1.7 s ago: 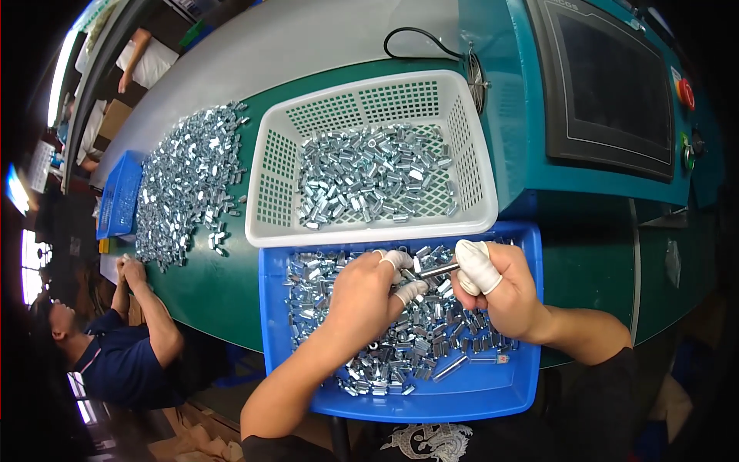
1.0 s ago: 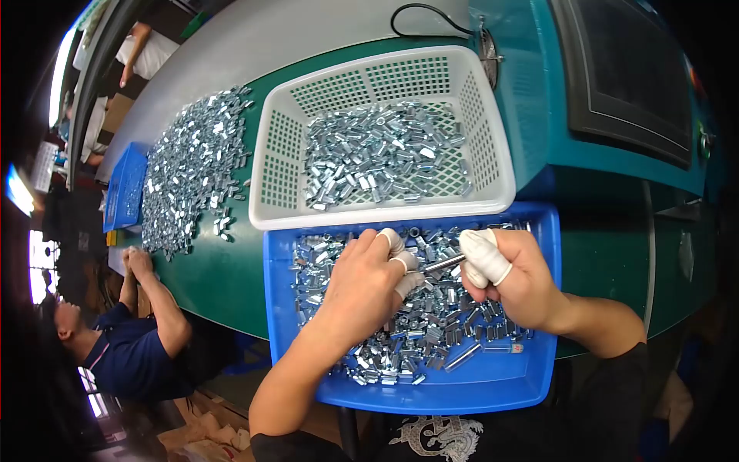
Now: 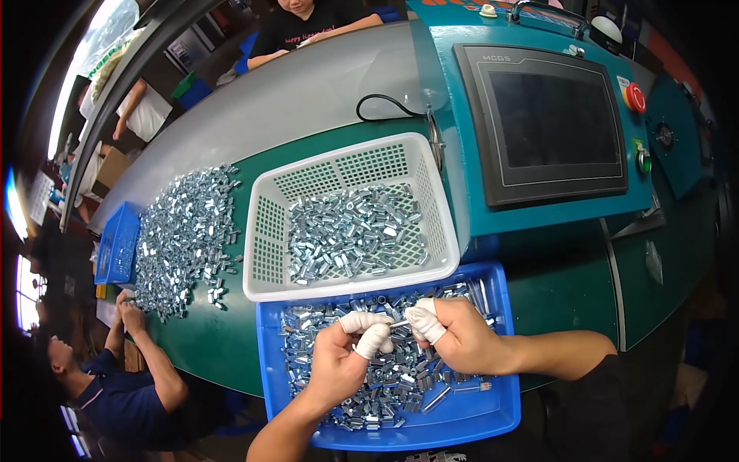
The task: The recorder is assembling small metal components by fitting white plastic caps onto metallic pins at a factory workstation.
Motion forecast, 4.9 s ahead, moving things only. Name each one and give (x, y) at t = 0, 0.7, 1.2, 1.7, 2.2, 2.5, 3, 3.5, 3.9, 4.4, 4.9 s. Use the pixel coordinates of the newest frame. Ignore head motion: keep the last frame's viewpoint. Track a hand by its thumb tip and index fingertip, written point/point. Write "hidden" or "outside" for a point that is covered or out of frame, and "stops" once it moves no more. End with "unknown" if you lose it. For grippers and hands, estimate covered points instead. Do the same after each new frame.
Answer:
steel gauge rod: (401, 323) (402, 323) (418, 290) (413, 298) (412, 302) (408, 299) (404, 322) (398, 326) (420, 301) (412, 307) (410, 308)
small silver metal sleeve: (386, 327) (391, 325) (361, 233) hidden hidden hidden hidden hidden hidden hidden hidden
small silver metal sleeve: hidden hidden hidden hidden (394, 311) (384, 307) (389, 326) (384, 329) (350, 262) hidden hidden
left hand: (383, 330)/(388, 324) (389, 325)/(396, 332) (364, 280)/(360, 264) (405, 328)/(391, 313) (393, 323)/(385, 316) (385, 319)/(378, 305) (393, 329)/(388, 331) (381, 324)/(385, 340) (353, 272)/(344, 259) (392, 324)/(377, 309) (386, 329)/(382, 319)
right hand: (411, 315)/(420, 337) (413, 310)/(422, 339) (436, 273)/(435, 315) (431, 281)/(436, 321) (433, 284)/(435, 325) (430, 279)/(436, 321) (414, 312)/(428, 340) (410, 319)/(420, 338) (451, 286)/(447, 316) (432, 295)/(434, 322) (430, 295)/(433, 324)

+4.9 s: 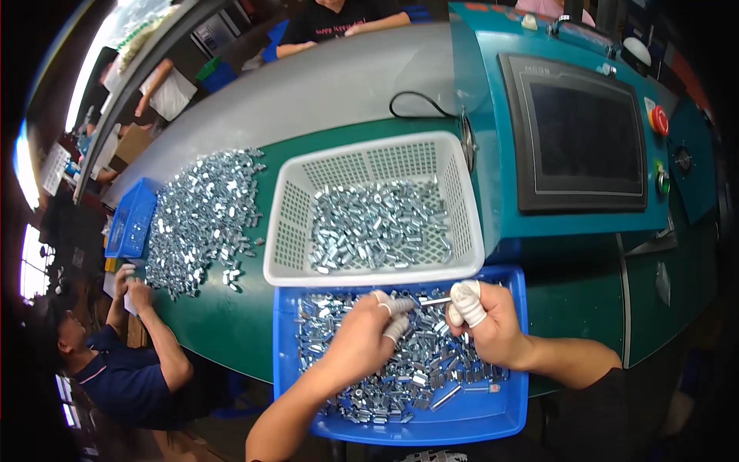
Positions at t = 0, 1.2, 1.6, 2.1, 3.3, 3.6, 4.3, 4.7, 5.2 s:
steel gauge rod: (436, 301) (433, 313) (430, 317) (435, 311) (426, 312) (432, 318) (437, 306) (440, 299) (431, 305)
small silver metal sleeve: hidden (419, 316) (413, 322) (417, 318) (406, 318) (411, 324) (435, 333) (381, 258) hidden
left hand: (406, 322)/(404, 311) (413, 323)/(418, 312) (429, 330)/(425, 316) (428, 324)/(425, 305) (414, 327)/(407, 312) (421, 329)/(411, 315) (444, 336)/(436, 322) (388, 281)/(375, 245) (423, 337)/(413, 320)
right hand: (458, 290)/(457, 321) (446, 304)/(449, 332) (443, 296)/(451, 335) (447, 290)/(452, 331) (439, 300)/(446, 334) (446, 306)/(451, 342) (444, 294)/(447, 340) (458, 276)/(463, 321) (447, 281)/(452, 323)

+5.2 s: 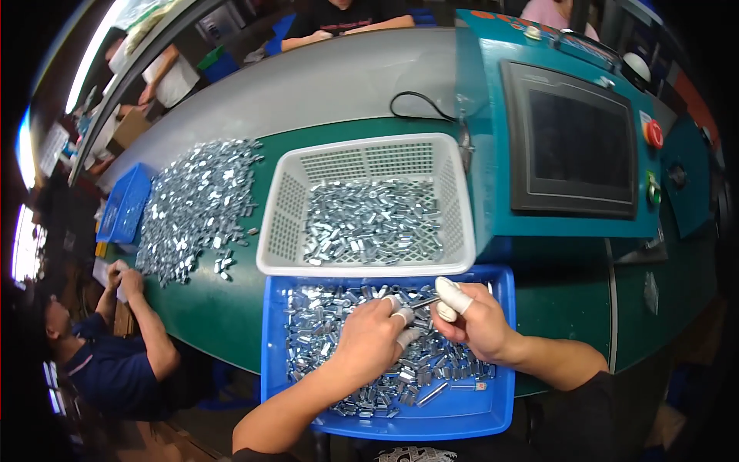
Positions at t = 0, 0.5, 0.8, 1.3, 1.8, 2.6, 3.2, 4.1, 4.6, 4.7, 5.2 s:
steel gauge rod: (426, 301) (453, 287) (449, 291) (438, 308) hidden hidden (443, 286) (425, 312) (435, 291) (432, 297) (428, 295)
small silver metal sleeve: hidden hidden hidden (418, 314) (421, 316) (430, 313) (394, 287) (414, 314) (372, 260) hidden hidden
left hand: (415, 335)/(406, 318) (422, 304)/(406, 295) (433, 317)/(423, 301) (425, 322)/(418, 311) (424, 326)/(417, 319) (436, 320)/(431, 300) (389, 289)/(388, 282) (413, 323)/(413, 308) (372, 278)/(368, 261) (371, 284)/(349, 241) unknown
right hand: (443, 280)/(446, 320) (473, 263)/(472, 307) (472, 269)/(466, 306) (454, 290)/(456, 323) (434, 303)/(440, 341) (441, 288)/(452, 330) (465, 268)/(456, 303) (435, 302)/(439, 332) (459, 272)/(454, 314) (449, 283)/(452, 322) (448, 280)/(449, 321)

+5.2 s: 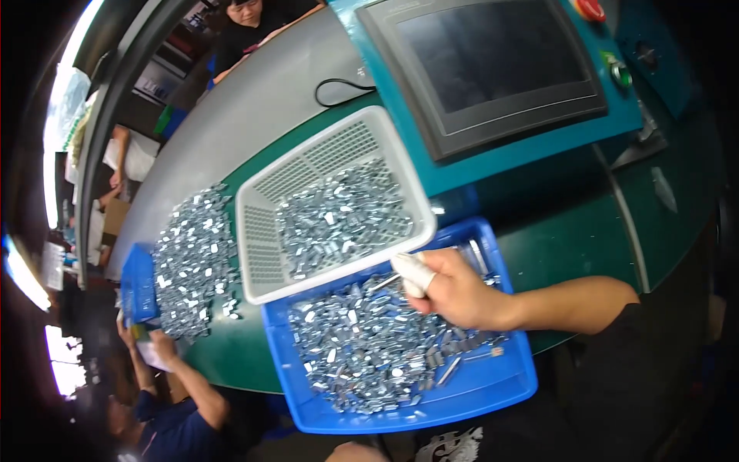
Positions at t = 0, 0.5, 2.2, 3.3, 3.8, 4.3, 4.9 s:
steel gauge rod: (386, 283) (381, 291) (413, 279) (415, 280) (412, 264) (411, 267) (391, 280)
left hand: outside outside (398, 301)/(396, 288) (402, 299)/(399, 291) (350, 278)/(346, 270) (388, 316)/(381, 309) (381, 312)/(357, 305)
right hand: (399, 261)/(420, 301) (393, 277)/(401, 306) (420, 260)/(434, 288) (417, 267)/(433, 297) (422, 244)/(435, 277) (420, 247)/(430, 279) (404, 254)/(423, 294)

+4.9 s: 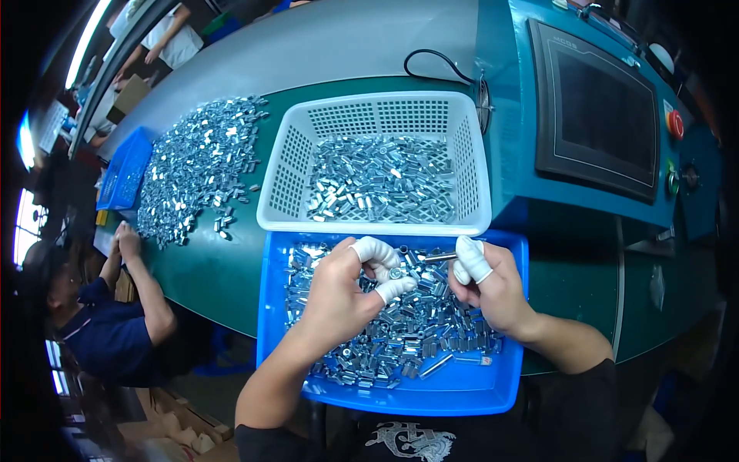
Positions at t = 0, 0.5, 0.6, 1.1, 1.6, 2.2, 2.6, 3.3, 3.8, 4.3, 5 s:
steel gauge rod: (440, 258) (431, 277) (435, 278) (439, 284) (445, 280) (446, 265) (447, 256) (443, 260) (438, 277) (448, 275) (444, 275)
small silver metal sleeve: (396, 274) (413, 278) (417, 281) (423, 289) (435, 283) (439, 292) hidden hidden hidden hidden hidden
small silver metal sleeve: hidden hidden hidden hidden hidden hidden hidden (411, 269) (419, 281) (431, 280) (429, 277)
left hand: (409, 285)/(389, 269) (419, 288)/(413, 272) (423, 291)/(419, 278) (437, 305)/(432, 288) (432, 296)/(426, 286) (448, 297)/(447, 276) (378, 232)/(373, 218) (414, 277)/(405, 270) (419, 288)/(421, 274) (436, 290)/(433, 273) (432, 284)/(428, 277)
right hand: (465, 238)/(462, 283) (448, 270)/(450, 299) (450, 264)/(457, 302) (451, 269)/(458, 307) (459, 265)/(461, 300) (446, 267)/(432, 305) (466, 234)/(473, 285) (465, 241)/(465, 283) (453, 260)/(452, 294) (460, 259)/(462, 298) (454, 262)/(460, 297)

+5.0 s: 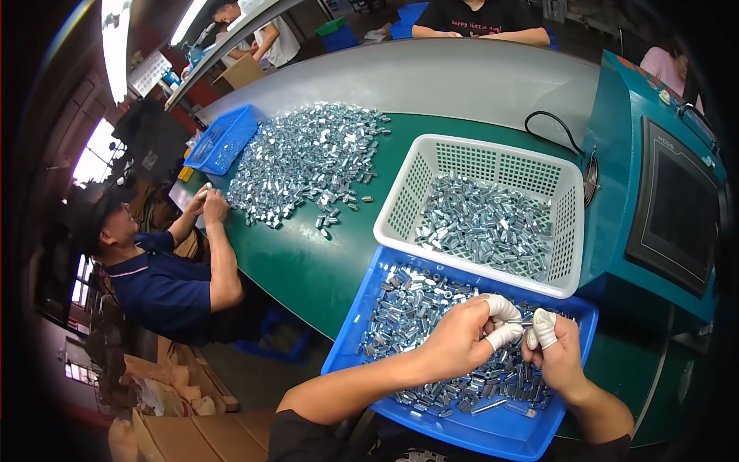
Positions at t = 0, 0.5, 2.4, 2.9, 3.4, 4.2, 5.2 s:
steel gauge rod: (527, 323) (537, 312) hidden (532, 311) (530, 314) (529, 311) (522, 328)
small silver metal sleeve: hidden hidden hidden hidden hidden (496, 316) (510, 330)
left hand: (515, 329)/(512, 322) (505, 326)/(492, 312) (504, 336)/(519, 324) (489, 279)/(489, 253) (484, 344)/(479, 326) (499, 329)/(492, 312) (507, 337)/(508, 329)
right hand: (538, 314)/(533, 346) (558, 301)/(545, 334) (529, 315)/(524, 352) (554, 297)/(542, 339) (551, 297)/(541, 339) (553, 296)/(541, 334) (534, 317)/(527, 353)

